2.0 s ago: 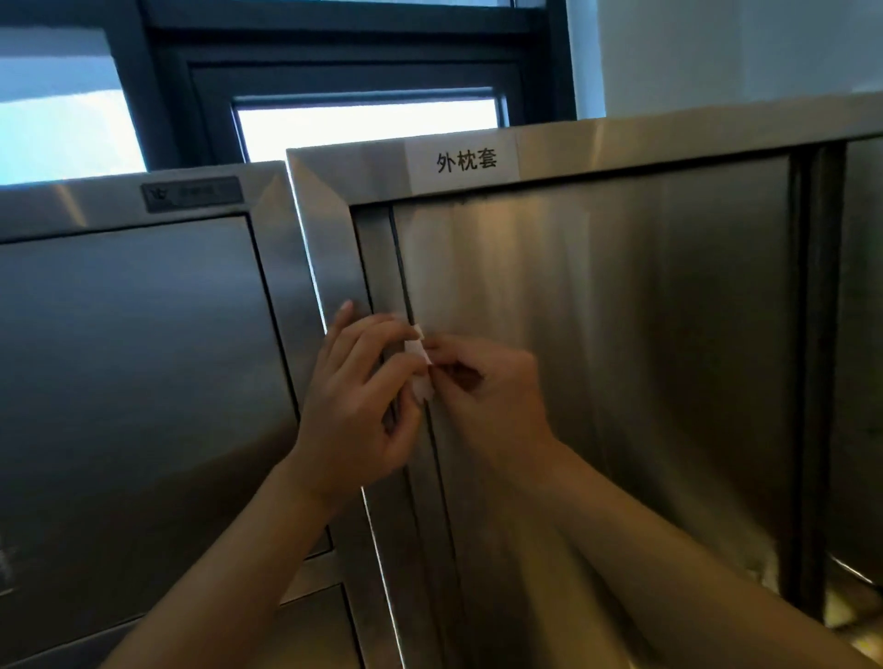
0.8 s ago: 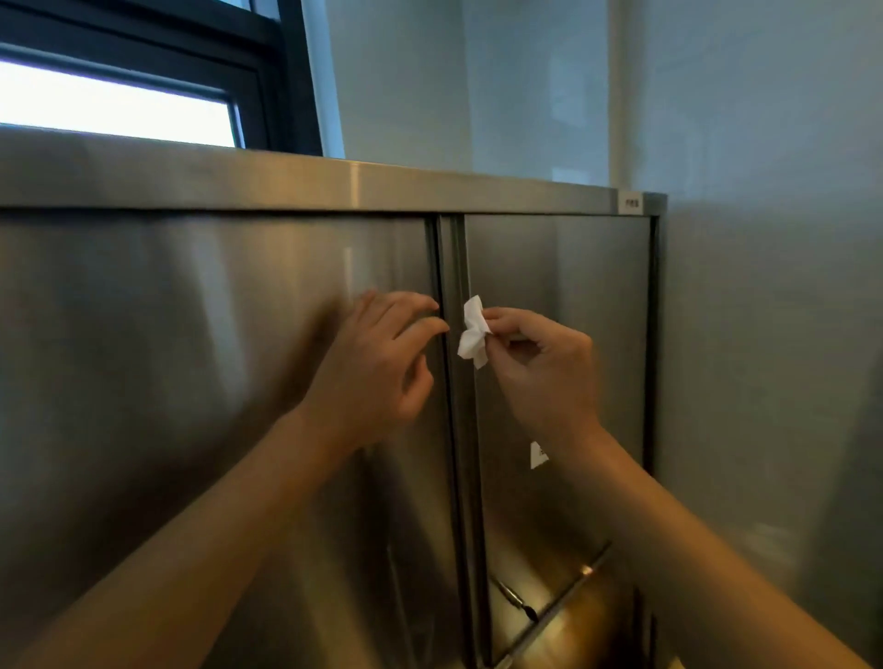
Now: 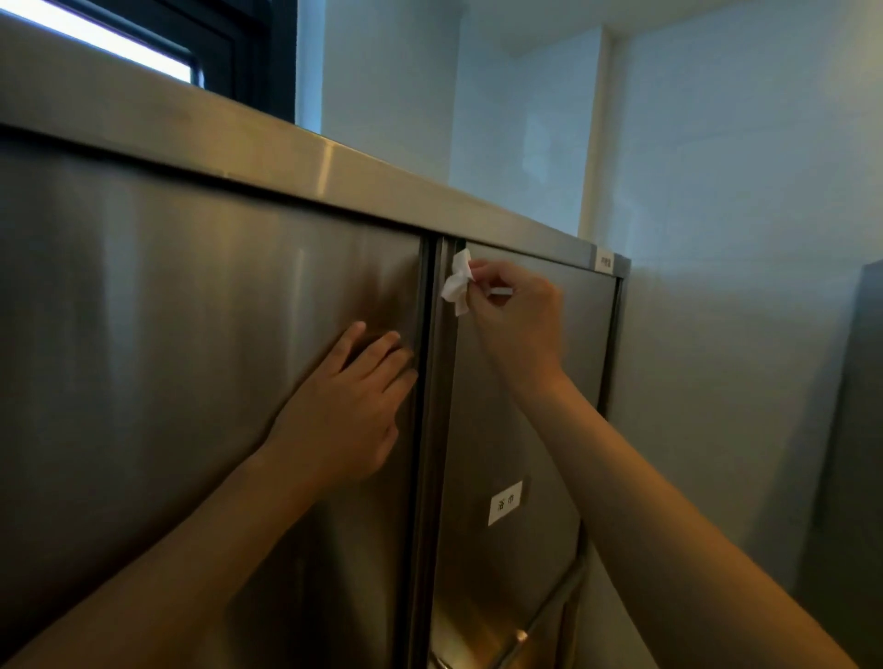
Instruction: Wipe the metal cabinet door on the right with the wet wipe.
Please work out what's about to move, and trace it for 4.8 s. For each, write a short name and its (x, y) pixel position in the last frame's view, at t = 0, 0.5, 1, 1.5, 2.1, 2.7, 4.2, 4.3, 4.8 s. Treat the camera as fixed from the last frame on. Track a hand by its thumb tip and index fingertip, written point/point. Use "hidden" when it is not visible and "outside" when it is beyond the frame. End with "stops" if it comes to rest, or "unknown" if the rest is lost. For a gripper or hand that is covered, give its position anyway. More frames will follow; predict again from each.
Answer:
crumpled white wet wipe: (458, 283) (434, 262) (428, 360) (452, 266) (437, 355) (448, 270) (427, 328) (427, 340) (421, 447)
left hand: (391, 420)/(405, 365) (386, 419)/(401, 369) (387, 412)/(405, 368) (391, 433)/(410, 376) (392, 429)/(411, 377) (391, 431)/(408, 378) (396, 438)/(393, 427) (392, 436)/(391, 429) (394, 518)/(395, 513)
right hand: (466, 282)/(463, 274) (438, 273)/(446, 275) (427, 378)/(443, 389) (468, 276)/(467, 267) (446, 370)/(443, 374) (466, 271)/(459, 273) (432, 337)/(444, 351) (428, 349)/(442, 362) (417, 459)/(439, 476)

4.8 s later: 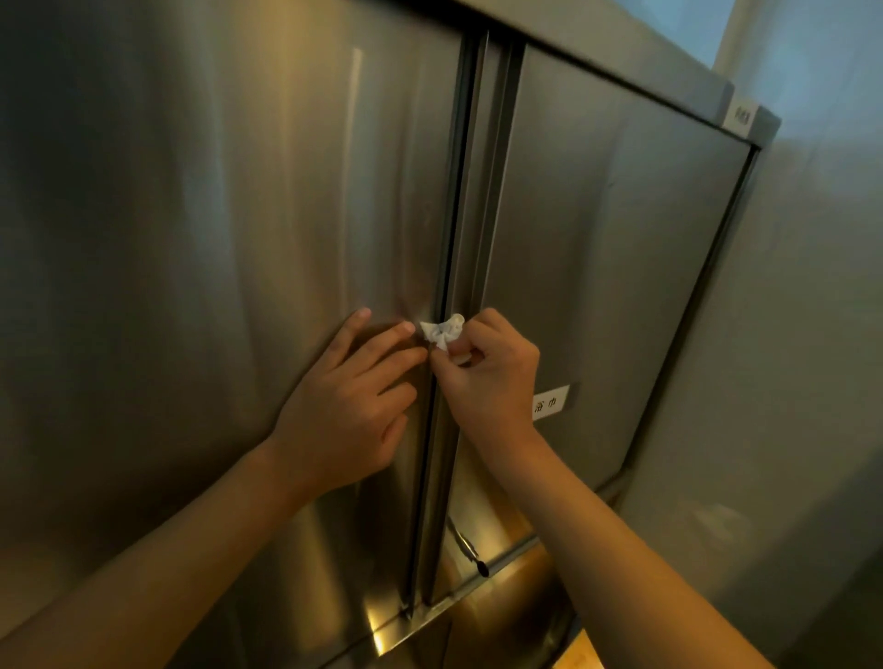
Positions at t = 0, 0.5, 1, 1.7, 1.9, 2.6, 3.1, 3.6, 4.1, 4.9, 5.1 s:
crumpled white wet wipe: (443, 331) (429, 447) (487, 295) (466, 297) (454, 382) (453, 397) (443, 330) (428, 447) (419, 530) (455, 368) (446, 437)
left hand: (403, 403)/(407, 398) (383, 472)/(388, 469) (387, 474)/(386, 474) stops
right hand: (438, 345)/(459, 366) (424, 461)/(439, 476) (500, 313)/(506, 302) (478, 309)/(468, 299) (471, 390)/(455, 377) (472, 407)/(461, 392) (449, 343)/(451, 331) (426, 457)/(434, 451) (419, 538)/(419, 535) (475, 374)/(461, 364) (461, 447)/(451, 437)

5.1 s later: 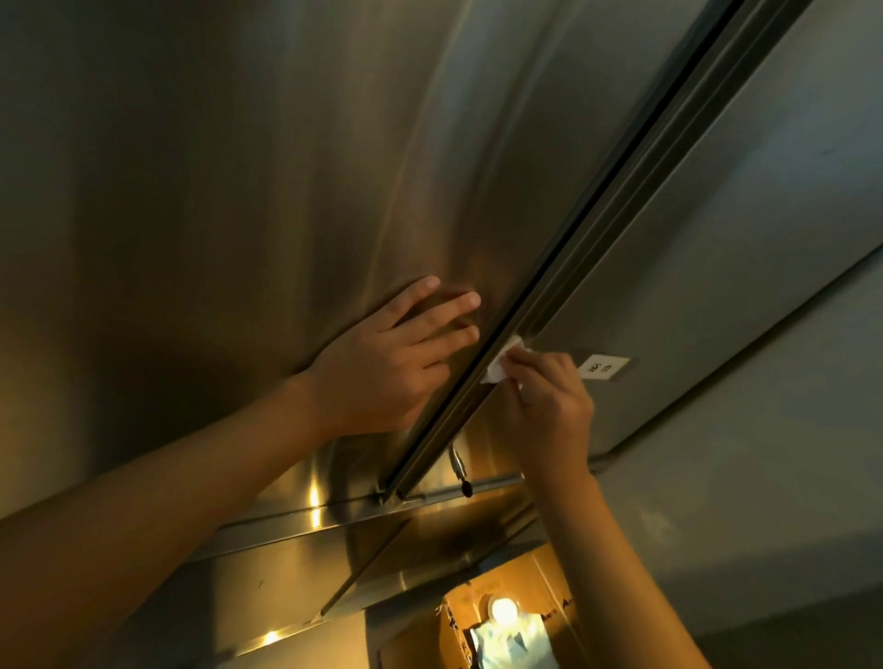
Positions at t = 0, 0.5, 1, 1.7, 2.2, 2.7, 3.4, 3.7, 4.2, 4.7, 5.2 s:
crumpled white wet wipe: (502, 360) (432, 451) (480, 405) (496, 357) (422, 460) (418, 469) (460, 390) (413, 454) (383, 505) (455, 414) (389, 501)
left hand: (445, 374)/(437, 371) (444, 370)/(438, 367) (442, 370)/(431, 371) (440, 369)/(430, 371) (451, 367)/(442, 369) (431, 366)/(426, 373) (434, 369)/(435, 366) (437, 373)/(426, 376) stops
right hand: (513, 375)/(509, 361) (435, 467)/(432, 449) (486, 420)/(492, 407) (501, 369)/(503, 360) (418, 468)/(419, 458) (418, 479)/(419, 461) (460, 394)/(465, 404) (410, 462)/(416, 468) (389, 515)/(390, 513) (458, 426)/(464, 414) (388, 507)/(389, 492)

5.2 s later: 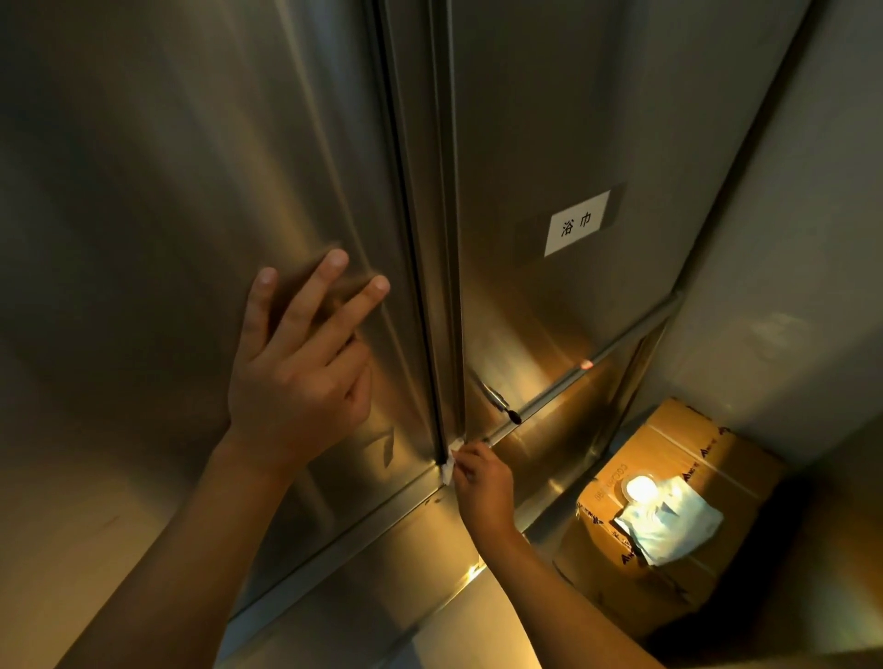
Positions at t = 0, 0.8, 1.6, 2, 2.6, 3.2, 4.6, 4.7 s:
crumpled white wet wipe: (451, 461) (442, 378) (437, 313) (449, 323) (456, 453) (446, 278) (461, 441) (459, 439)
left hand: (359, 342)/(359, 359) (360, 342)/(359, 359) (373, 359)/(373, 371) (372, 356)/(371, 370) (372, 356)/(372, 369) (373, 357)/(371, 366) (373, 359)/(378, 369) (372, 364)/(384, 376)
right hand: (453, 466)/(447, 453) (450, 389)/(446, 373) (453, 317)/(444, 299) (448, 330)/(453, 325) (456, 462)/(455, 455) (451, 283)/(454, 273) (467, 440)/(464, 433) (467, 434)/(463, 424)

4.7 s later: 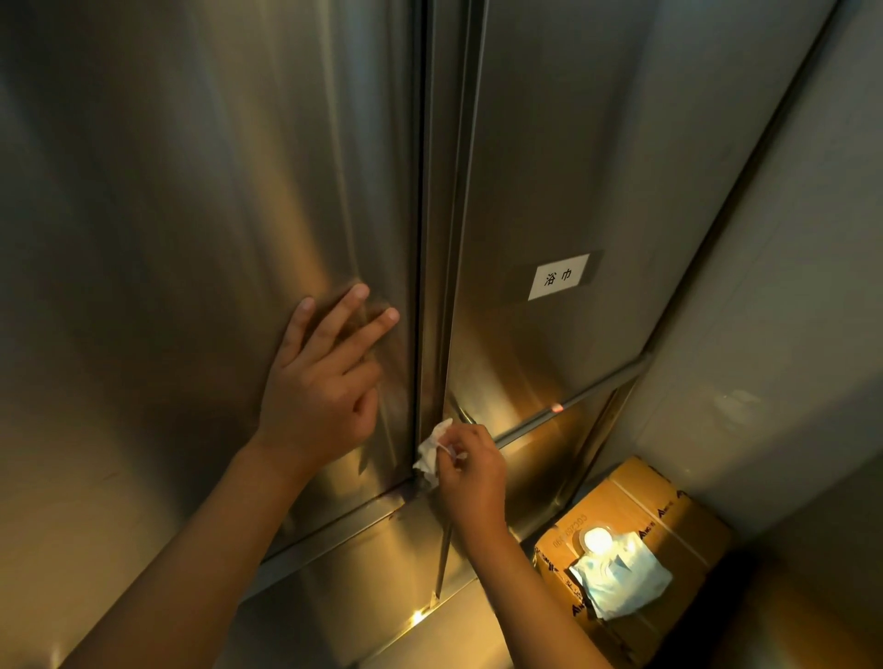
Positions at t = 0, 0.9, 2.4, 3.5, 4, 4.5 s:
crumpled white wet wipe: (432, 454) (276, 514) outside outside outside outside
left hand: (369, 368)/(377, 380) (278, 532)/(278, 489) outside outside outside outside
right hand: (440, 451)/(438, 441) (287, 508)/(279, 495) outside outside outside outside

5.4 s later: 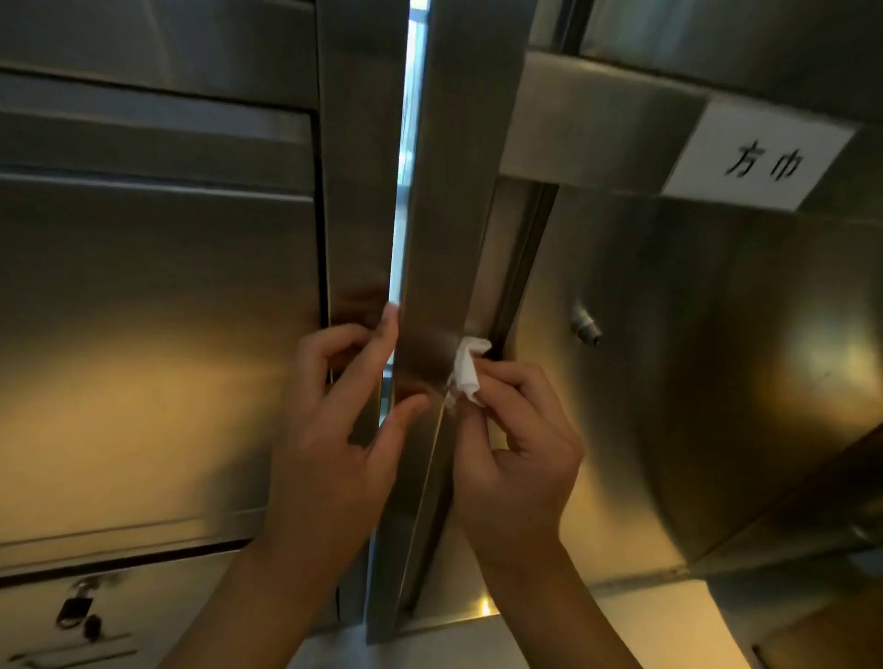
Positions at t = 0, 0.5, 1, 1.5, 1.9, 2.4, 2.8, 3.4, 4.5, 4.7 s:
crumpled white wet wipe: (466, 368) (496, 254) (498, 339) (476, 370) (457, 432) (479, 306) (457, 403) (434, 487) (434, 520) (454, 492)
left hand: (418, 405)/(380, 311) (418, 401)/(382, 312) (423, 410)/(386, 314) (458, 399)/(410, 321) (448, 446)/(398, 344) (420, 454)/(393, 374) (405, 474)/(393, 411) (424, 513)/(385, 518) (424, 506)/(384, 518) (426, 502)/(390, 504)
right hand: (468, 388)/(465, 362) (499, 277)/(504, 260) (502, 363)/(512, 328) (484, 379)/(486, 351) (471, 442)/(463, 414) (477, 331)/(482, 315) (455, 422)/(458, 410) (440, 494)/(435, 486) (455, 532)/(438, 507) (469, 516)/(460, 485)

